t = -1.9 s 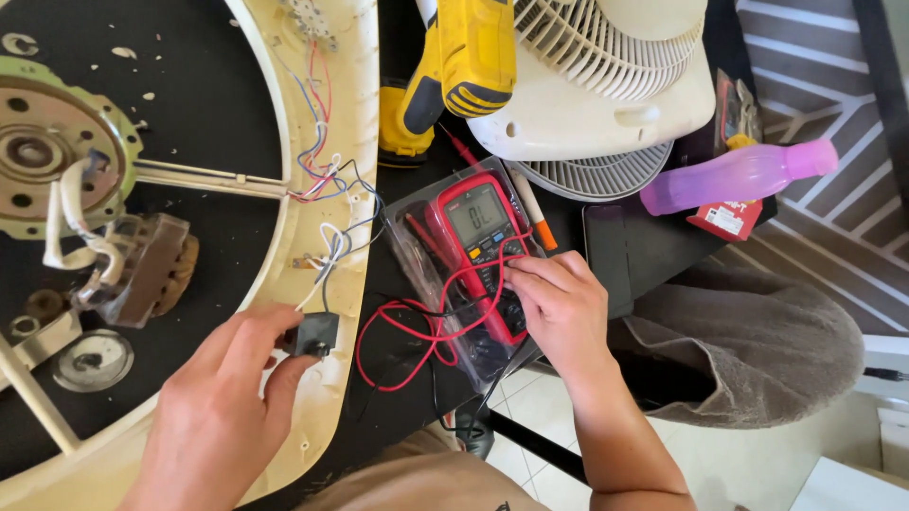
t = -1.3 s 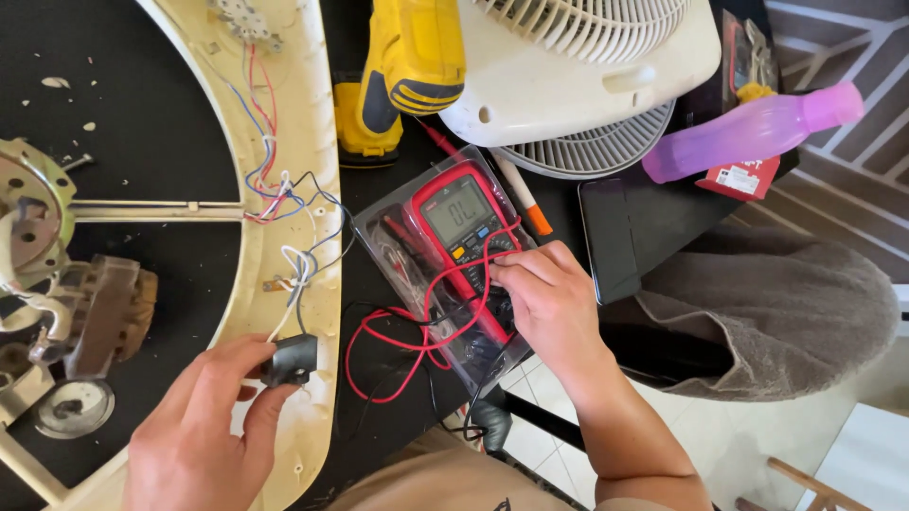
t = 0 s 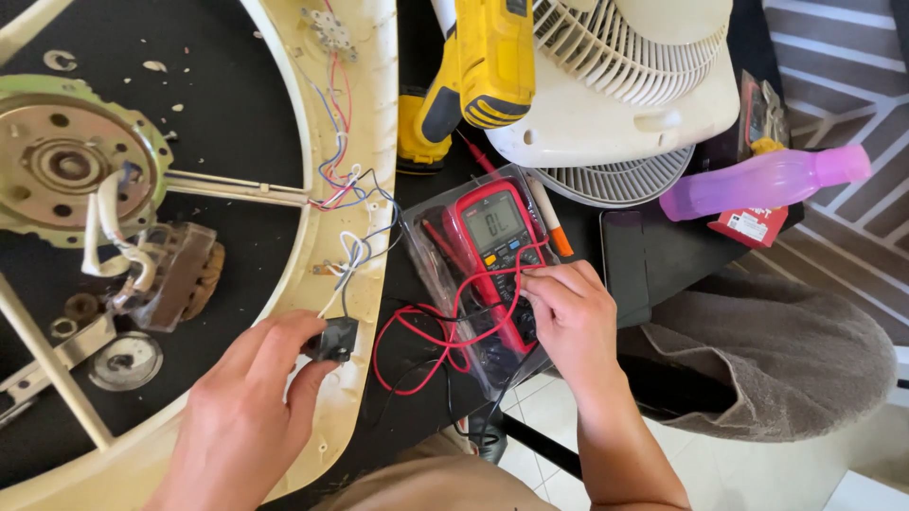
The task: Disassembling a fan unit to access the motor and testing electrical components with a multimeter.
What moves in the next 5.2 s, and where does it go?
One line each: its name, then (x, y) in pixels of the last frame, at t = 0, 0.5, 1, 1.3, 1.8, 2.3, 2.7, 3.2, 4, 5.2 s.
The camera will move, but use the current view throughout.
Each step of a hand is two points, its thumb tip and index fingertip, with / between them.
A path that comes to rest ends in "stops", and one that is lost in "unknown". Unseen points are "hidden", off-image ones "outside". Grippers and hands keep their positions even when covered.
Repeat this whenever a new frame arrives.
right hand: (521, 279)/(518, 284) (524, 285)/(519, 285) (377, 402)/(392, 387) (322, 366)/(336, 355) (380, 381)/(391, 360) (524, 283)/(518, 271) (529, 282)/(512, 280) (533, 284)/(510, 282) (521, 300)/(520, 296) (551, 394)/(548, 384)

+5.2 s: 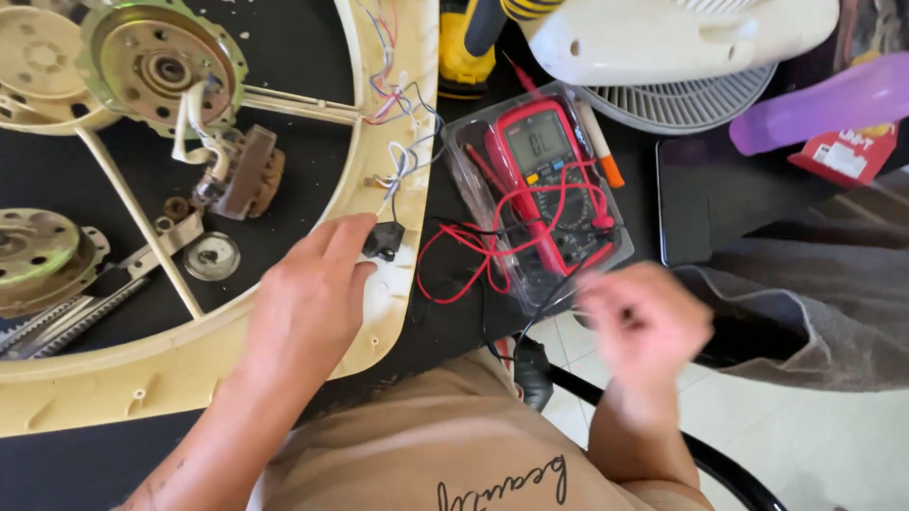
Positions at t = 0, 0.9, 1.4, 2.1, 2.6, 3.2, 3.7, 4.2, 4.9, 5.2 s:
black multimeter probe: hidden (634, 234) (652, 193) (462, 287) (340, 345) (307, 337) (409, 379) (372, 384) (290, 244) (319, 192)
red multimeter probe: (523, 78) (523, 78) (523, 78) (523, 78) (523, 78) (674, 200) (441, 452) (403, 447) (478, 200) (462, 203)
left hand: (364, 269)/(370, 224) (361, 272)/(366, 248) (403, 300)/(411, 280) (480, 320)/(496, 313) (366, 392)/(291, 273) (329, 391)/(374, 374) (429, 427)/(451, 403) (413, 434)/(427, 412) (340, 238)/(345, 204) (348, 193)/(359, 178)
right hand: (587, 290)/(585, 285) (624, 240)/(621, 213) (681, 228)/(675, 220) (577, 372)/(551, 368) (598, 180)/(590, 146) (725, 174)/(727, 170) outside/(454, 507) (414, 384)/(401, 365) (449, 191)/(451, 174) (439, 183)/(438, 167)

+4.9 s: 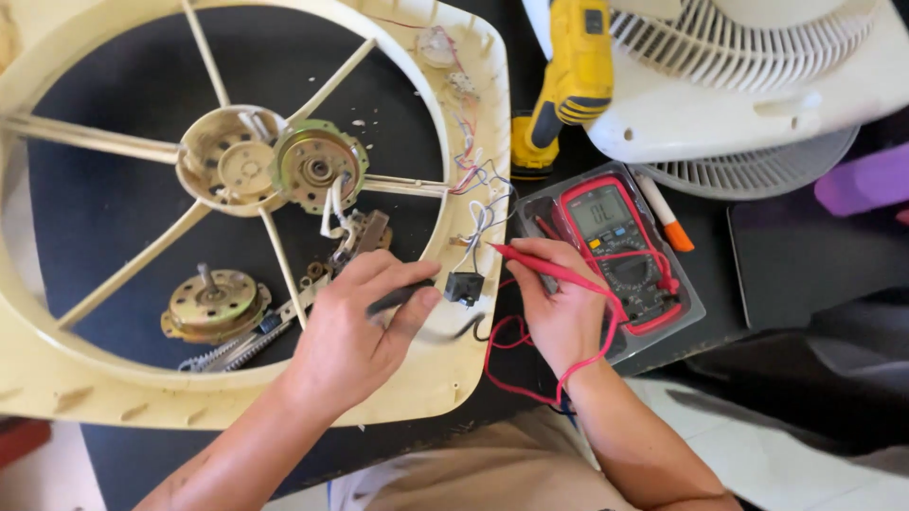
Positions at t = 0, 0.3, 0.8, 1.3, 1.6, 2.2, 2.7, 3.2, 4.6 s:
black multimeter probe: (396, 297) (418, 260) (417, 258) (409, 260) (413, 259) (412, 260) (406, 265) (402, 266) (401, 271)
red multimeter probe: (541, 265) (533, 265) (528, 263) (523, 262) (528, 264) (526, 263) (527, 260) (517, 257) (510, 253)
left hand: (431, 292)/(435, 268) (438, 260)/(446, 250) (438, 257)/(441, 247) (429, 259)/(435, 248) (431, 261)/(439, 250) (428, 263)/(433, 250) (425, 265)/(432, 256) (416, 267)/(427, 255) (416, 270)/(427, 255)
right hand: (515, 258)/(517, 244) (507, 252)/(506, 240) (502, 252)/(501, 245) stops

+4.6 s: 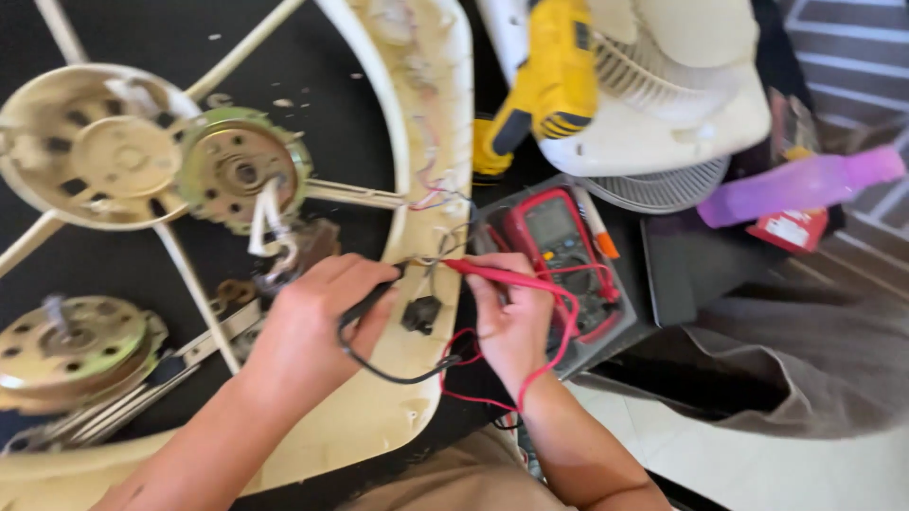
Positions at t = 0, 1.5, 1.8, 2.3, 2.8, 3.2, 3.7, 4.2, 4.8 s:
black multimeter probe: (371, 297) (373, 298) (372, 300) (379, 305) (381, 301) (380, 304) (379, 303) (377, 315) (396, 314)
red multimeter probe: (496, 275) (494, 296) (483, 308) (486, 306) (488, 307) (488, 307) (491, 307) (511, 340) (464, 389)
left hand: (389, 295)/(402, 278) (389, 291)/(395, 284) (388, 292)/(394, 286) (398, 299)/(397, 300) (398, 293)/(401, 290) (397, 295)/(400, 293) (396, 294)/(401, 292) (405, 306)/(411, 286) (403, 358)/(426, 319)
right hand: (474, 268)/(473, 260) (461, 282)/(464, 276) (455, 291)/(459, 285) (456, 288)/(458, 285) (458, 290)/(460, 285) (461, 290)/(462, 285) (464, 291)/(465, 286) (484, 319)/(489, 303) (565, 489)/(530, 442)

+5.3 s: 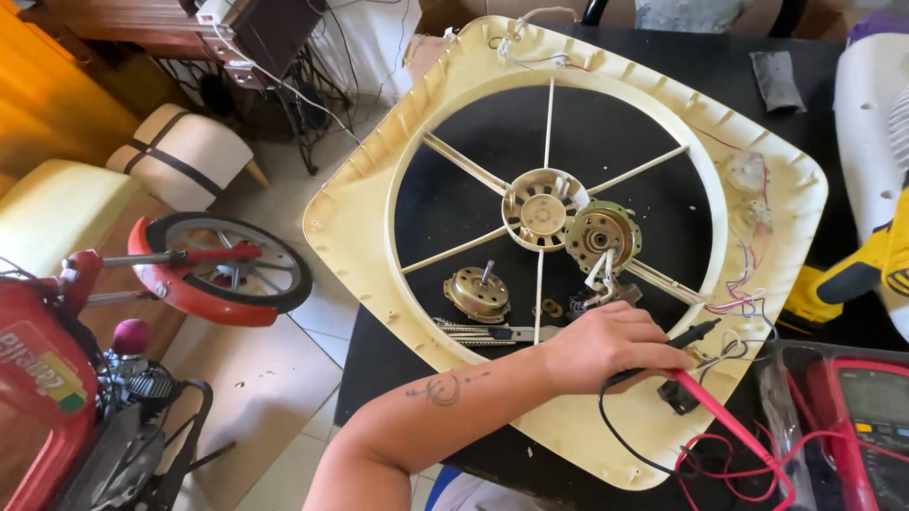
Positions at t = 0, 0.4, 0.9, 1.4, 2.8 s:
right hand: (845, 397)/(836, 353) (786, 357)/(772, 317) outside (904, 479)/(902, 473) (902, 476)/(898, 483)

